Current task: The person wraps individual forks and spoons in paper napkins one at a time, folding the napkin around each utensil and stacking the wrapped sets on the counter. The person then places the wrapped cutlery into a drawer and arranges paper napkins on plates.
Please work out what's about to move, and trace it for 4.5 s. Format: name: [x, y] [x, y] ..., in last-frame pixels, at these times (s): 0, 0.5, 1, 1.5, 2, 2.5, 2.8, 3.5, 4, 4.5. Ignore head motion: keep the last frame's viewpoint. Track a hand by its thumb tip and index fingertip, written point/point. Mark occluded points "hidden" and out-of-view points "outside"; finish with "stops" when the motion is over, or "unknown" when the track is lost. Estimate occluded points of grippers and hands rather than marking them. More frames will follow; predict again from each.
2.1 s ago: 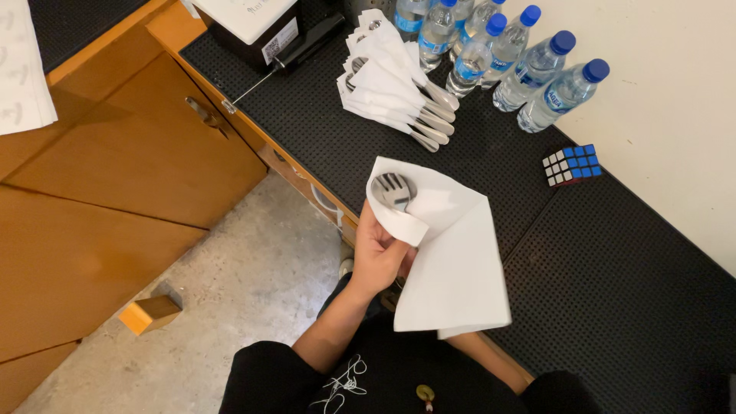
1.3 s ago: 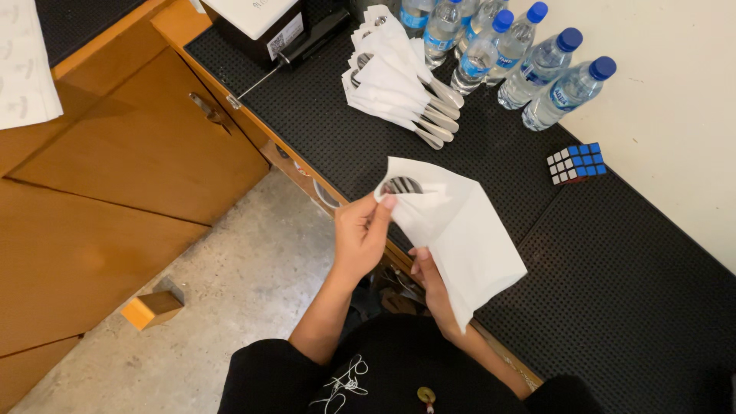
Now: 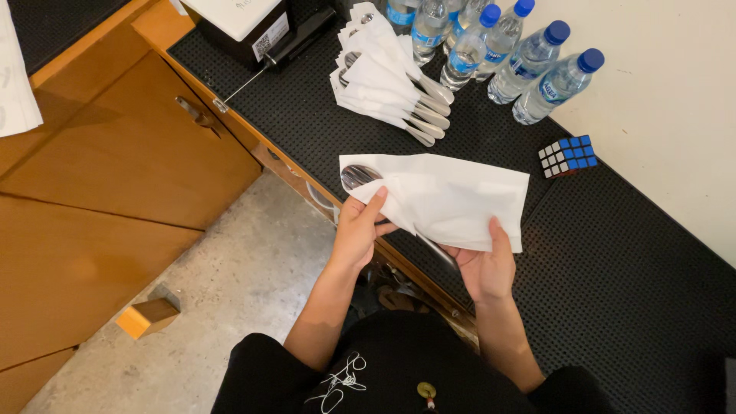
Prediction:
fork and spoon in a white napkin: [420, 205] [415, 202] [393, 233] [404, 252] [417, 242] [418, 233] [425, 234] [421, 266] [460, 203] [443, 213]
left hand: [382, 191]/[394, 186] [379, 191]/[390, 187] [398, 203]/[404, 188] [406, 213]/[417, 209] [406, 226]/[382, 257] [393, 222]/[378, 204] [410, 224]/[434, 261] [401, 226]/[402, 252] [450, 226]/[452, 222] [439, 221]/[443, 205]
right hand: [496, 221]/[467, 202] [470, 207]/[458, 196] [415, 337]/[389, 302] [431, 252]/[428, 257] [427, 246]/[429, 231] [455, 250]/[456, 222] [460, 252]/[480, 210] [457, 284]/[501, 223] [474, 246]/[534, 208] [464, 267]/[461, 249]

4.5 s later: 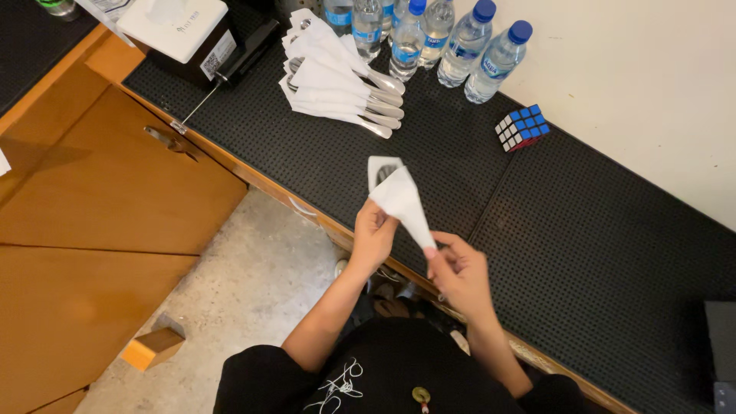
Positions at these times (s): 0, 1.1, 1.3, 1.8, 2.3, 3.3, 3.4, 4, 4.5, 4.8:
fork and spoon in a white napkin: [401, 202] [346, 189] [331, 159] [316, 150] [329, 111] hidden hidden hidden hidden hidden
bunch of napkin-wrapped cutlery: [337, 78] [337, 78] [337, 78] [337, 78] [337, 78] [342, 94] [340, 94] [341, 95] [343, 90] [344, 89]
left hand: [399, 210]/[400, 194] [309, 175]/[310, 173] [279, 146]/[276, 138] [313, 152]/[321, 150] [318, 108]/[323, 109] [340, 134]/[350, 135] [343, 131]/[353, 129] [347, 122]/[351, 115] [350, 118]/[354, 112] [350, 108]/[357, 107]
right hand: [428, 250]/[425, 235] [380, 223]/[371, 203] [357, 194]/[351, 176] [334, 182]/[345, 153] [353, 121]/[358, 122] [354, 121]/[352, 81] [356, 126]/[350, 79] [353, 116]/[352, 76] [356, 107]/[354, 75] [358, 105]/[357, 75]

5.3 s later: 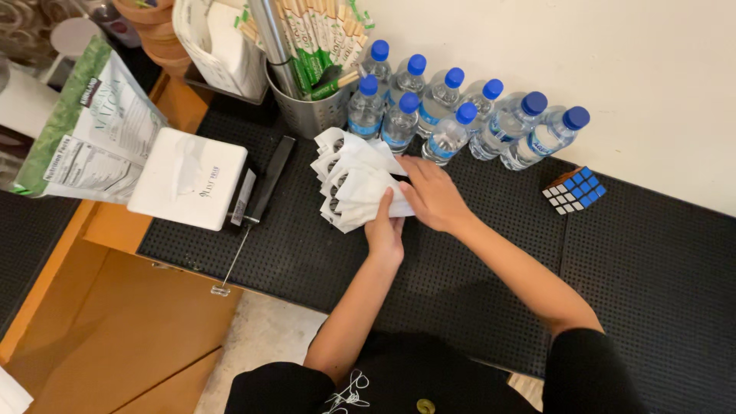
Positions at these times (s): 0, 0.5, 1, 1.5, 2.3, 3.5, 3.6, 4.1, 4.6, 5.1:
bunch of napkin-wrapped cutlery: [368, 182] [363, 179] [366, 179] [381, 207] [486, 309] outside outside outside outside outside
wooden cutlery drawer: hidden hidden hidden hidden hidden [453, 340] [451, 341] [454, 343] [444, 372] [446, 377]
left hand: [387, 195]/[385, 189] [385, 192]/[387, 185] [384, 196]/[384, 185] [388, 245]/[388, 228] [488, 365]/[490, 330] outside outside outside outside outside
right hand: [403, 188]/[400, 159] [379, 165]/[400, 170] [387, 179]/[403, 190] [406, 237]/[412, 225] [535, 393]/[534, 370] [446, 381]/[446, 364] [440, 381]/[444, 358] [428, 405]/[445, 386] outside outside

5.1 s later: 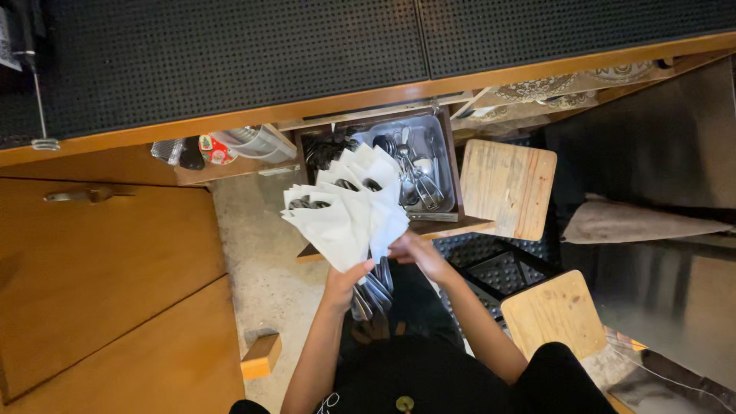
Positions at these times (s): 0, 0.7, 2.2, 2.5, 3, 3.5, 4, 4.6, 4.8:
bunch of napkin-wrapped cutlery: [352, 222] [412, 184] [394, 154] [391, 157] [395, 154] [392, 155] [391, 148] [395, 156] [395, 156]
left hand: [372, 264]/[376, 243] [428, 211]/[424, 198] [394, 157]/[390, 152] [387, 154]/[384, 150] [390, 153]/[387, 149] [380, 148]/[380, 152] [387, 161]/[373, 156] [388, 192]/[389, 184] [367, 219]/[371, 212]
right hand: [404, 237]/[392, 230] [432, 182]/[432, 176] [405, 145]/[407, 136] [398, 148]/[411, 134] [404, 145]/[407, 134] [400, 143]/[407, 132] [404, 141]/[409, 134] [405, 172]/[418, 155] [413, 241]/[410, 244]

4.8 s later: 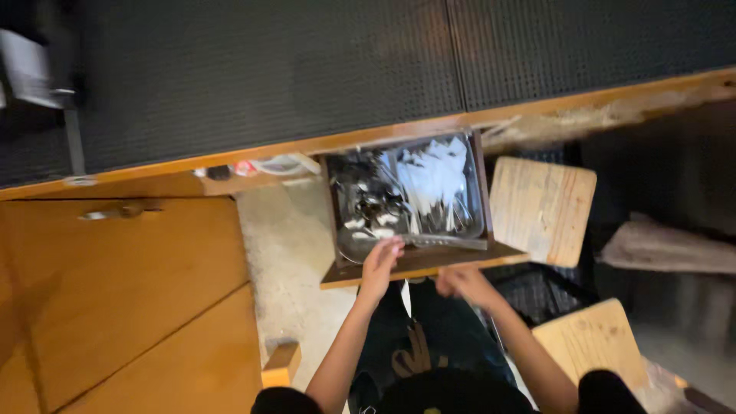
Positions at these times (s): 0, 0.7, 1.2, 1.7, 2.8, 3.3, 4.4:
wooden cutlery drawer: [412, 213] [380, 214] [312, 231] [312, 231] hidden hidden hidden
left hand: [394, 251]/[398, 242] [298, 259]/[305, 243] [207, 337]/[198, 314] outside outside outside outside
right hand: [444, 274]/[440, 276] [388, 242]/[380, 239] [211, 332]/[202, 334] outside outside outside outside

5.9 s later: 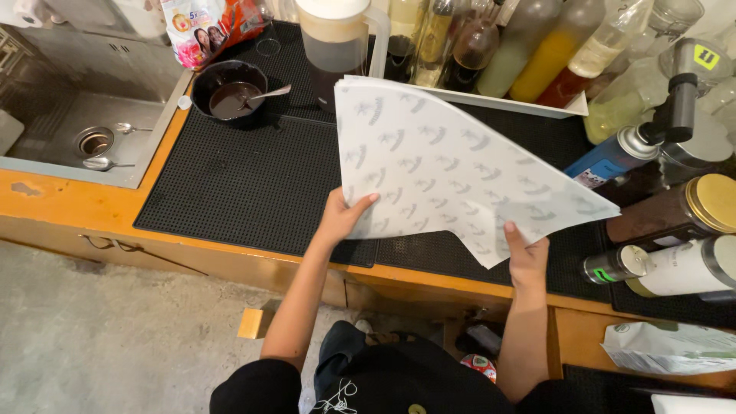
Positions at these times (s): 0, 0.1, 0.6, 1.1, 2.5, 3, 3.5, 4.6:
stack of printed white paper sheets: [449, 173] [453, 168] [480, 163] [481, 162] [447, 228] [462, 183] [462, 171] [452, 180]
left hand: [378, 196]/[377, 186] [379, 193]/[381, 186] [402, 207]/[400, 193] [399, 207]/[400, 204] [396, 219]/[394, 205] [395, 219]/[395, 205] [403, 207]/[401, 195] [430, 374]/[440, 368]
right hand: [510, 223]/[516, 209] [510, 219]/[513, 210] [492, 221]/[504, 204] [492, 224]/[502, 210] [515, 245]/[512, 234] [515, 236]/[532, 213] [534, 225]/[542, 214] [436, 371]/[445, 357]

